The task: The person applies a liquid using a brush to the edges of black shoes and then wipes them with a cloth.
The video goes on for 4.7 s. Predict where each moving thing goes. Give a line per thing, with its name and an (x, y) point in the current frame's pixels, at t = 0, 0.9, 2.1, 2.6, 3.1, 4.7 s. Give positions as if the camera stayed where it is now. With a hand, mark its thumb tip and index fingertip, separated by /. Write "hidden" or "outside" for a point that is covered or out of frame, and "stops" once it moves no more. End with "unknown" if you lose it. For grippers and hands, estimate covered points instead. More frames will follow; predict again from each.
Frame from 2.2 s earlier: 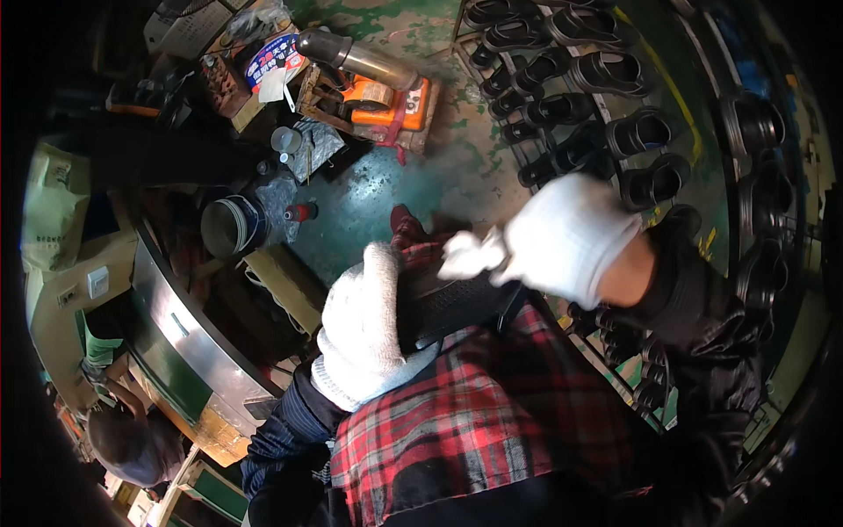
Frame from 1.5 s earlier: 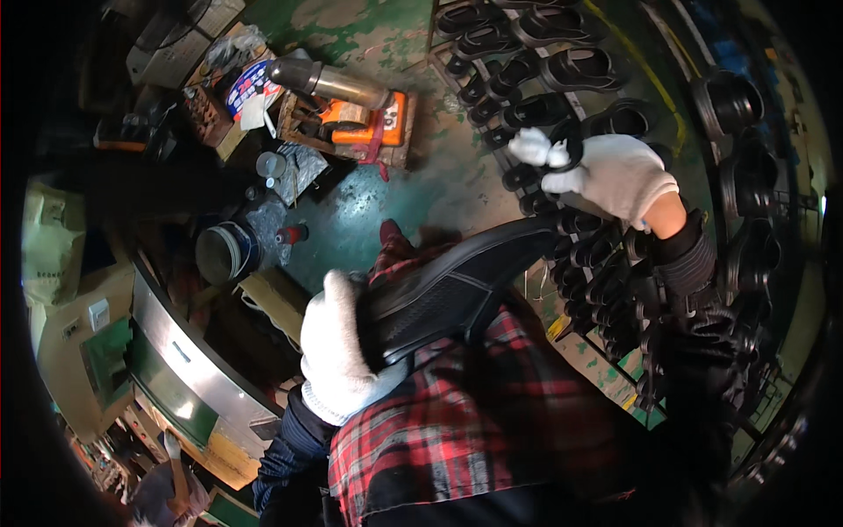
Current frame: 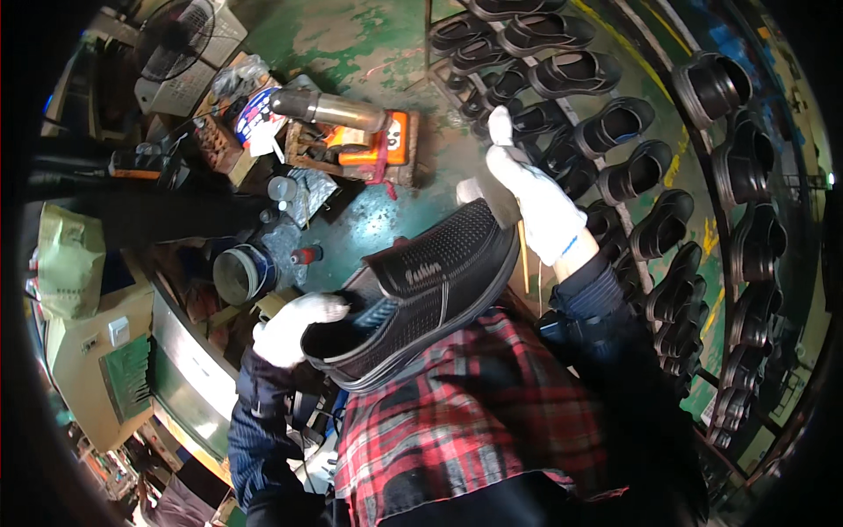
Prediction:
black slip-on shoe: (415, 292) (413, 313) (421, 234) (665, 1) stops
black slip-on shoe: (742, 158) (742, 158) (742, 158) (742, 158) (742, 158) (307, 221)
stick brush with white cloth tip: (510, 158) (480, 172) (590, 251) (614, 301) (612, 306) (488, 143)
left hand: (332, 326)/(346, 303) (398, 348)/(403, 319) (364, 281)/(389, 262) (667, 22)/(664, 9) (720, 44)/(689, 17) (317, 313)/(299, 254)
right hand: (507, 156)/(482, 151) (468, 168)/(453, 174) (569, 257)/(562, 265) (596, 301)/(589, 301) (596, 304)/(590, 304) (484, 172)/(462, 189)

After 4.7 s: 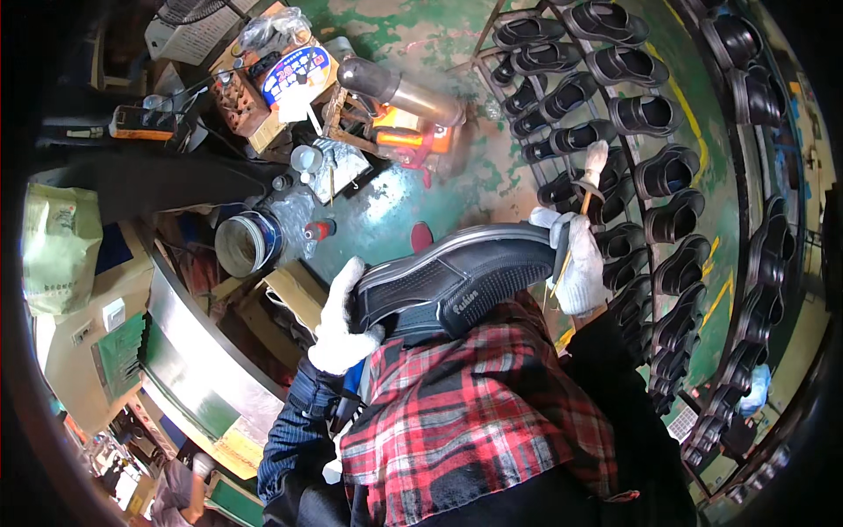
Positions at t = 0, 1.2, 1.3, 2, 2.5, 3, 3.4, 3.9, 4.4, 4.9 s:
black slip-on shoe: (454, 279) (472, 146) (475, 149) (471, 184) (467, 294) (493, 339) (507, 357) (540, 382) (518, 361) (515, 372)
stick brush with white cloth tip: (589, 188) (490, 86) (491, 85) (515, 114) (551, 191) (443, 288) (482, 278) (612, 210) (545, 273) (559, 264)
left hand: (378, 331)/(358, 263) (446, 198)/(443, 190) (444, 194)/(453, 193) (408, 222)/(429, 234) (423, 350)/(440, 313) (448, 366)/(465, 322) (457, 373)/(474, 331) (468, 370)/(505, 345) (477, 334)/(488, 337) (496, 361)/(516, 326)
right hand: (580, 217)/(554, 226) (497, 97)/(485, 105) (496, 96)/(484, 105) (512, 124)/(505, 128) (544, 199)/(533, 207) (462, 334)/(493, 316) (498, 311)/(524, 297) (583, 249)/(571, 246) (539, 327)/(565, 314) (540, 324)/(560, 312)

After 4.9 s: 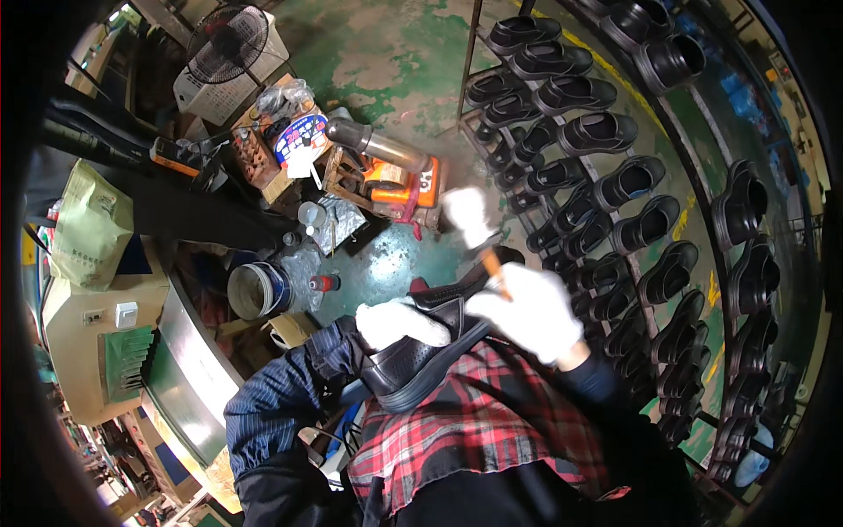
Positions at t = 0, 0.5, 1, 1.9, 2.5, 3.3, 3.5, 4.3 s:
black slip-on shoe: (437, 332) (432, 342) (437, 333) (363, 357) (219, 432) (226, 425) (250, 421) hidden
stick brush with white cloth tip: (483, 245) (472, 258) (484, 241) (410, 198) hidden (130, 375) (114, 352) (118, 371)
left hand: (439, 344)/(464, 320) (444, 335)/(456, 334) (442, 341)/(463, 326) (361, 352)/(377, 342) (207, 430)/(211, 410) (219, 413)/(227, 415) (230, 390)/(240, 389) (236, 371)/(256, 367)
right hand: (472, 301)/(498, 295) (468, 312)/(505, 304) (483, 302)/(519, 289) (426, 242)/(431, 244) (53, 303)/(50, 274) (136, 371)/(138, 364) (122, 350)/(117, 334) (125, 367)/(120, 351)

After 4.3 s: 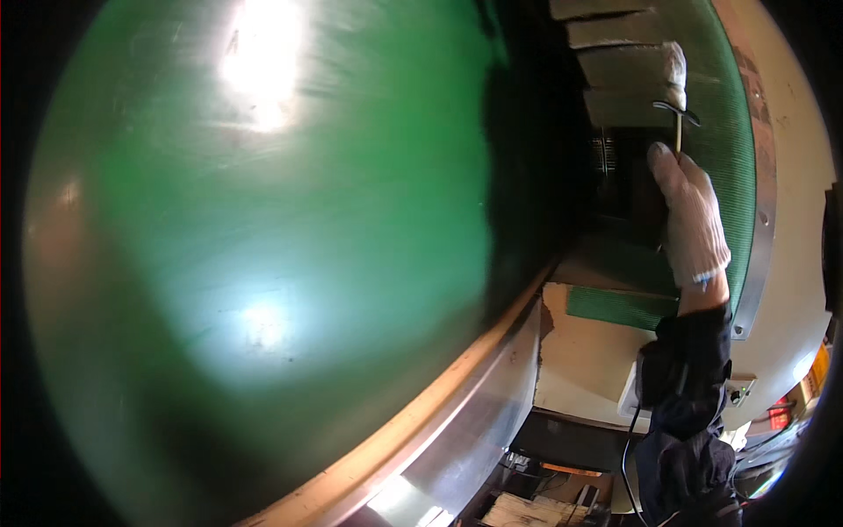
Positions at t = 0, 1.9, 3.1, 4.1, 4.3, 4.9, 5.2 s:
black slip-on shoe: hidden (158, 362) outside outside outside stops
stick brush with white cloth tip: (677, 108) outside outside outside outside outside outside
left hand: (326, 510)/(292, 498) (129, 431)/(119, 411) outside outside outside stops
right hand: (663, 147)/(651, 167) outside outside outside outside outside outside

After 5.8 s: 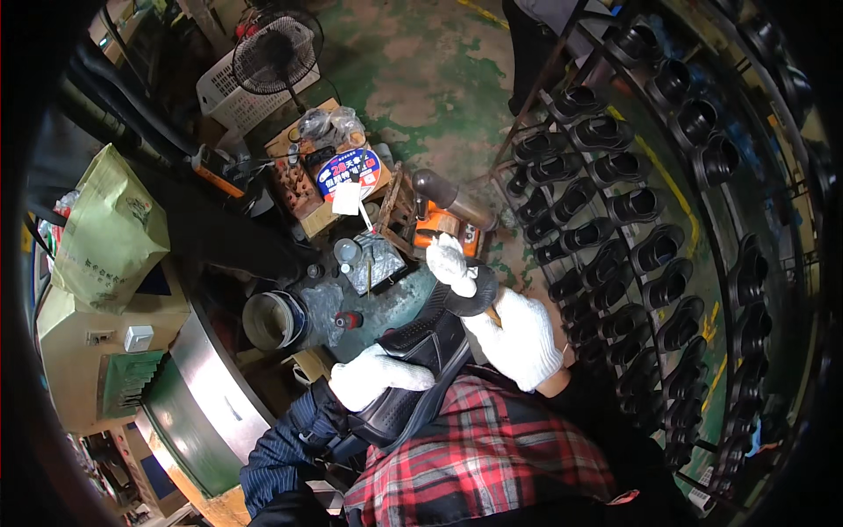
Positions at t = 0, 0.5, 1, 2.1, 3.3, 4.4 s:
black slip-on shoe: (421, 358) (428, 360) (431, 358) (430, 368) (429, 387) hidden
stick brush with white cloth tip: (466, 286) (459, 309) (461, 307) (459, 311) (448, 341) hidden
left hand: (428, 381)/(442, 339) (426, 386)/(446, 339) (432, 383)/(450, 333) (415, 392)/(436, 372) (430, 376)/(444, 369) (423, 225)/(452, 199)
right hand: (456, 320)/(476, 313) (462, 329)/(482, 317) (460, 334)/(483, 321) (471, 326)/(493, 318) (477, 355)/(491, 331) (468, 332)/(464, 304)

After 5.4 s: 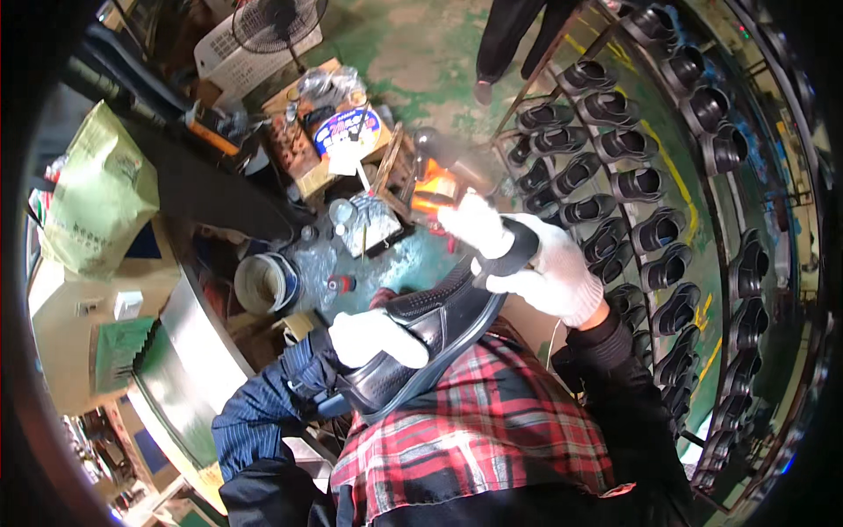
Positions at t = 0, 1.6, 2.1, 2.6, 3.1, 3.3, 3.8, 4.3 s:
black slip-on shoe: (428, 332) (415, 347) (415, 352) (417, 346) (434, 319) (416, 344) (397, 356) (380, 358)
stick brush with white cloth tip: (502, 244) (438, 285) (451, 304) (476, 258) (487, 245) (471, 282) (457, 300) (421, 319)
left hand: (419, 363)/(446, 333) (403, 369)/(425, 351) (408, 359)/(432, 349) (413, 364)/(439, 335) (396, 353)/(385, 343) (397, 389)/(388, 381) (351, 388)/(303, 305) (364, 395)/(274, 343)
right hand: (481, 288)/(490, 253) (448, 308)/(455, 289) (440, 321)/(461, 303) (481, 282)/(482, 255) (482, 289)/(462, 278) (475, 322)/(464, 321) (468, 334)/(450, 323) (445, 338)/(454, 324)

